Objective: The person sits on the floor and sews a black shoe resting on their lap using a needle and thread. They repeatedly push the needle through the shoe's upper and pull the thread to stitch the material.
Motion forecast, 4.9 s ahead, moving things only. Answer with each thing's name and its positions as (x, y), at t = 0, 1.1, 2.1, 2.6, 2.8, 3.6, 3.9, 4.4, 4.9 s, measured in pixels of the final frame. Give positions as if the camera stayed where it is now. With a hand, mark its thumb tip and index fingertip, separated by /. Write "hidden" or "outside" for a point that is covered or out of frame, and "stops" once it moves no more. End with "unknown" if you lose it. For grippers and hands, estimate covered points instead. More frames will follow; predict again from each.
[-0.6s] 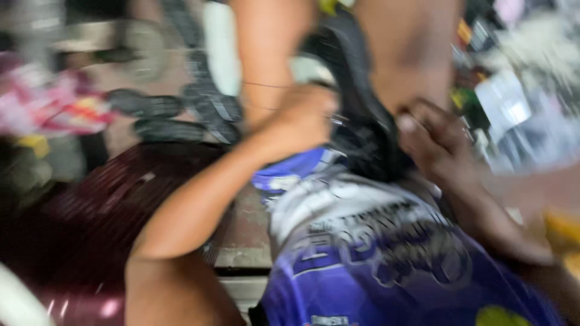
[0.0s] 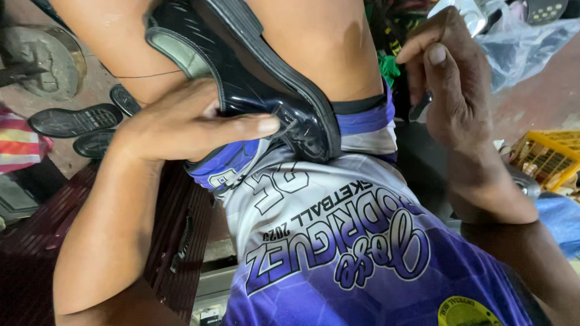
black leather shoe: (254, 77) (254, 77) (251, 80) (243, 84) (243, 78) (241, 72) (242, 71) (242, 71) (242, 58)
stitching needle with dark handle: (420, 106) (341, 107) (331, 112) (321, 118) (319, 116) (312, 115) (328, 110) (323, 103) (324, 102)
black thread: (150, 75) (150, 75) (150, 75) (150, 75) (150, 75) (150, 75) (173, 111) (193, 113) (125, 62)
left hand: (261, 129)/(260, 111) (275, 117)/(284, 109) (269, 128)/(279, 120) (266, 144)/(273, 123) (269, 145)/(275, 117) (279, 128)/(283, 108) (88, 103)/(98, 104) (167, 125)/(157, 125) (212, 75)/(217, 78)
right hand: (442, 52)/(407, 63) (366, 133)/(346, 106) (354, 115)/(336, 107) (352, 121)/(343, 116) (350, 122)/(336, 113) (329, 114)/(336, 108) (337, 111)/(352, 103) (333, 105)/(342, 97) (333, 106)/(340, 99)

